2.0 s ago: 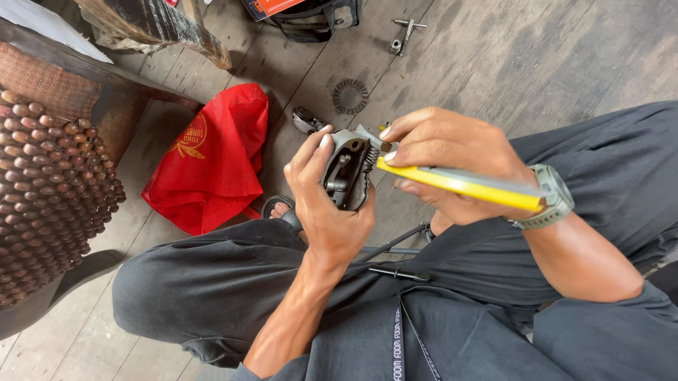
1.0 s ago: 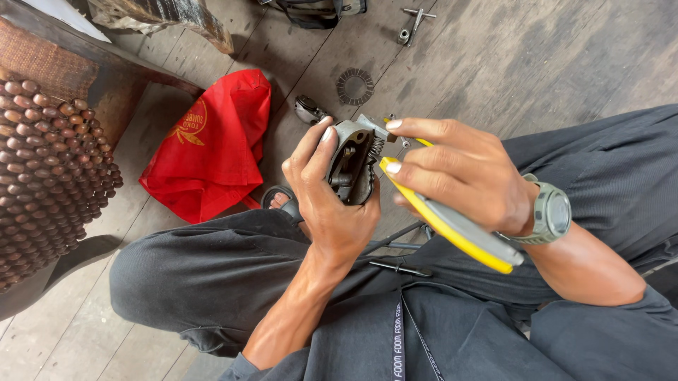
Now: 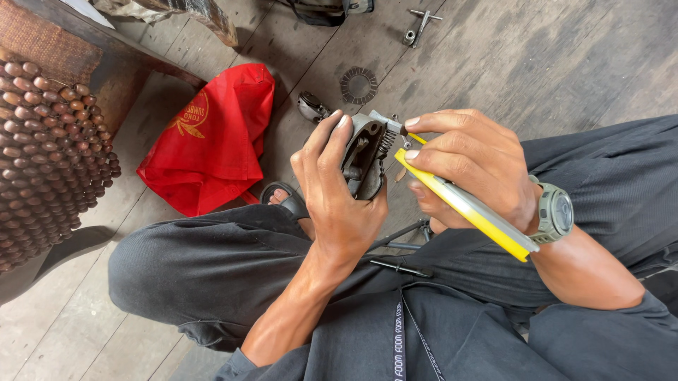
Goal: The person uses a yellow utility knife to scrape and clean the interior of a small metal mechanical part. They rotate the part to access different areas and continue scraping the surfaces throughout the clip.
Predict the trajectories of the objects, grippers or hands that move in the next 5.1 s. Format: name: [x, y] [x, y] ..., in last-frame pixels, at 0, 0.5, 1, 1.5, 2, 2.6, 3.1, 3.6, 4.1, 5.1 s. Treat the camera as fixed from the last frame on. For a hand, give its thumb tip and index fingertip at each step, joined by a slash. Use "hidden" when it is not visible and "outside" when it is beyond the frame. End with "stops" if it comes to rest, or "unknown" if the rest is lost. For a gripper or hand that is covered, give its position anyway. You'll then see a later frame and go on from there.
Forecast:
yellow and gray utility knife: [466, 206] [486, 206] [493, 185] [452, 220] [478, 218] [488, 204] [501, 211] [502, 214] [506, 215] [520, 208]
left hand: [379, 156]/[343, 123] [377, 163]/[341, 126] [381, 168]/[354, 132] [375, 163]/[340, 129] [379, 170]/[343, 125] [380, 170]/[341, 120] [386, 165]/[342, 120] [384, 168]/[346, 125] [382, 171]/[350, 127] [385, 175]/[355, 126]
right hand: [416, 181]/[411, 162] [430, 188]/[424, 165] [436, 178]/[422, 161] [410, 195]/[405, 173] [431, 192]/[431, 173] [435, 190]/[429, 166] [444, 186]/[435, 170] [440, 182]/[435, 175] [445, 192]/[436, 176] [457, 192]/[446, 168]

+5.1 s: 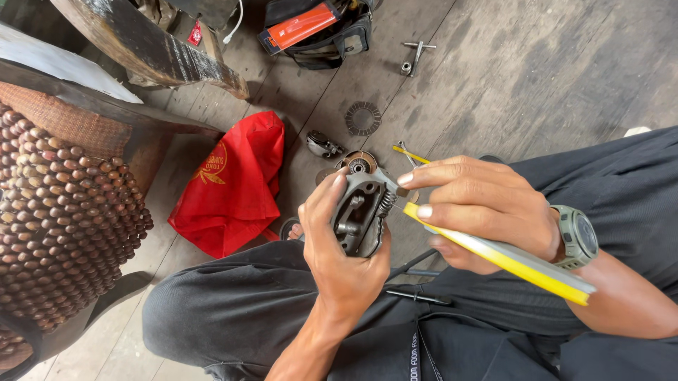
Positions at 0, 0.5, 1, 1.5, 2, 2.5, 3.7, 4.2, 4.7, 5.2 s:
yellow and gray utility knife: [498, 254] [497, 234] [483, 232] [478, 238] [482, 239] [466, 240] [504, 220] [529, 144] [534, 147] [553, 161]
metal mechanical part with spring: [362, 213] [362, 205] [365, 205] [361, 204] [368, 204] [368, 204] [373, 205] [379, 194] [388, 181] [391, 182]
left hand: [377, 220]/[338, 183] [388, 211]/[350, 172] [391, 212]/[358, 174] [388, 209]/[353, 175] [391, 213]/[364, 177] [385, 211]/[369, 182] [393, 212]/[383, 181] [390, 201]/[381, 168] [402, 181]/[395, 157] [409, 182]/[405, 158]
right hand: [437, 240]/[423, 217] [432, 217]/[423, 211] [426, 223]/[412, 204] [416, 230]/[409, 207] [423, 223]/[413, 210] [409, 223]/[401, 207] [439, 219]/[424, 190] [464, 141]/[456, 126] [471, 146]/[459, 128] [476, 168]/[471, 147]

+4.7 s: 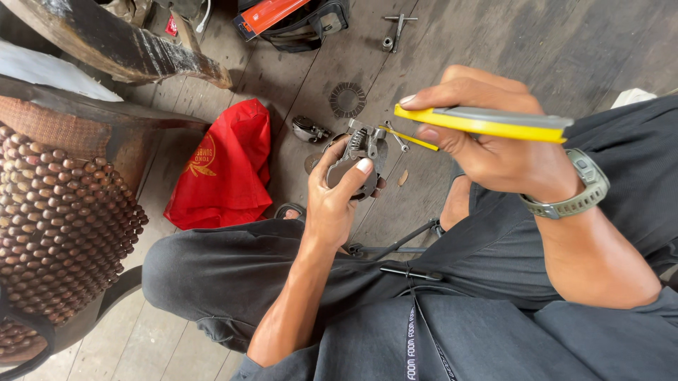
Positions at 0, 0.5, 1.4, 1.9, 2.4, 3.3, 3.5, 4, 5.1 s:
yellow and gray utility knife: [481, 122] [497, 135] [495, 155] [479, 158] [476, 158] [464, 184] [462, 182] [453, 182] [469, 151]
metal mechanical part with spring: [356, 164] [359, 164] [367, 160] [362, 160] [357, 159] [360, 160] [362, 161] [364, 162] [372, 165]
left hand: [368, 163]/[363, 139] [375, 164]/[373, 139] [380, 161]/[375, 131] [375, 167]/[366, 134] [371, 166]/[357, 127] [379, 174]/[356, 129] [381, 176]/[357, 129] [384, 176]/[359, 131] [392, 178]/[370, 138]
right hand: [421, 124]/[409, 107] [427, 146]/[419, 126] [428, 145]/[429, 122] [424, 147]/[418, 125] [411, 155]/[413, 130] [404, 168]/[403, 148] [406, 167]/[405, 151] [404, 169]/[407, 152] [411, 164]/[418, 147]

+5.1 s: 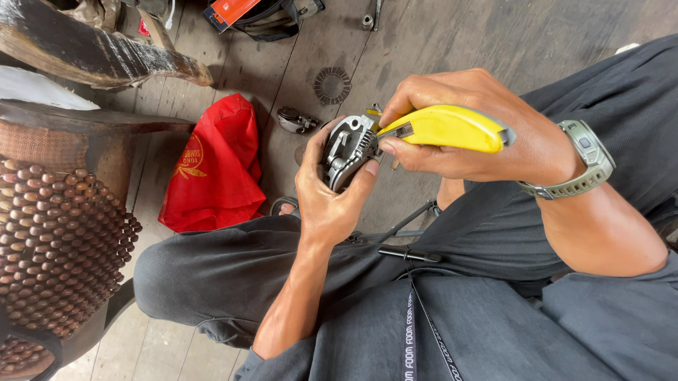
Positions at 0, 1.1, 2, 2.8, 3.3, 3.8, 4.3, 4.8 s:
yellow and gray utility knife: [445, 127] [439, 127] [435, 94] [477, 56] [528, 31] [481, 102] [455, 118] [447, 123]
metal mechanical part with spring: [350, 151] [348, 151] [338, 145] [341, 129] [339, 126] [336, 134] [340, 136] [341, 137]
left hand: [372, 163]/[346, 123] [370, 159]/[343, 123] [352, 149]/[330, 121] [342, 126]/[325, 103] [351, 136]/[335, 102] [350, 144]/[336, 105] [359, 145]/[350, 110] [359, 147]/[345, 108]
right hand: [386, 147]/[392, 128] [382, 141]/[387, 125] [375, 114]/[371, 100] [432, 53]/[426, 38] [452, 30]/[438, 42] [401, 113]/[395, 95] [380, 123]/[387, 99] [377, 129]/[382, 100]

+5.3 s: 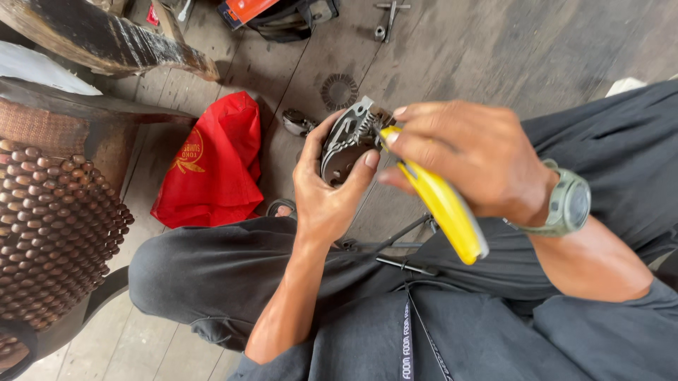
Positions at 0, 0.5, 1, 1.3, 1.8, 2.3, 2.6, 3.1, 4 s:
yellow and gray utility knife: [434, 196] [426, 199] [427, 197] [436, 195] [454, 187] [436, 207] [451, 199] [465, 175] [432, 189]
metal mechanical part with spring: [352, 144] [340, 148] [337, 148] [339, 152] [339, 154] [342, 153] [343, 154] [348, 153] [344, 145]
left hand: [371, 155]/[345, 115] [363, 158]/[332, 119] [362, 156]/[320, 120] [364, 158]/[321, 124] [361, 162]/[315, 124] [366, 160]/[322, 123] [371, 159]/[325, 121] [372, 157]/[323, 116] [365, 154]/[331, 120]
right hand: [383, 180]/[398, 146] [381, 174]/[392, 161] [383, 171]/[390, 155] [385, 170]/[399, 153] [402, 169]/[412, 146] [387, 182]/[396, 168] [394, 175]/[408, 156] [398, 165]/[411, 139] [386, 173]/[389, 147]

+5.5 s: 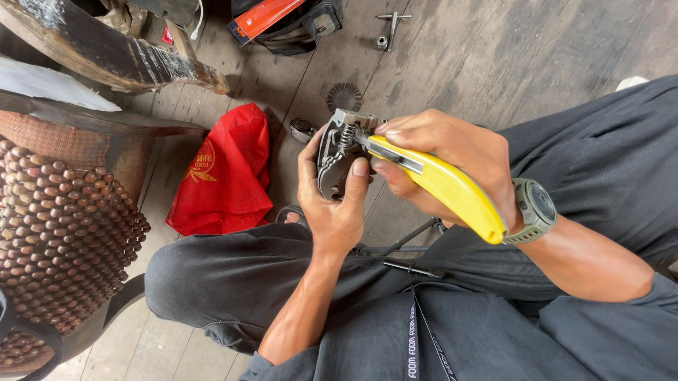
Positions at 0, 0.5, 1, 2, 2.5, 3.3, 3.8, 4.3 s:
yellow and gray utility knife: [439, 182] [494, 138] [482, 150] [460, 140] [462, 146] [462, 134] [454, 146] [452, 154]
metal mechanical part with spring: [344, 155] [350, 159] [352, 170] [355, 168] [351, 157] [344, 153] [344, 154] [347, 157]
left hand: [359, 162]/[326, 131] [362, 164]/[342, 133] [360, 177]/[360, 145] [371, 166]/[361, 139] [369, 166]/[347, 133] [363, 160]/[329, 133] [366, 159]/[322, 129] [370, 163]/[324, 131]
right hand: [381, 166]/[390, 144] [440, 113]/[457, 86] [421, 139]/[431, 107] [396, 147]/[399, 125] [398, 144]/[403, 126] [400, 131]/[402, 119] [394, 140]/[397, 129] [392, 144]/[398, 134]

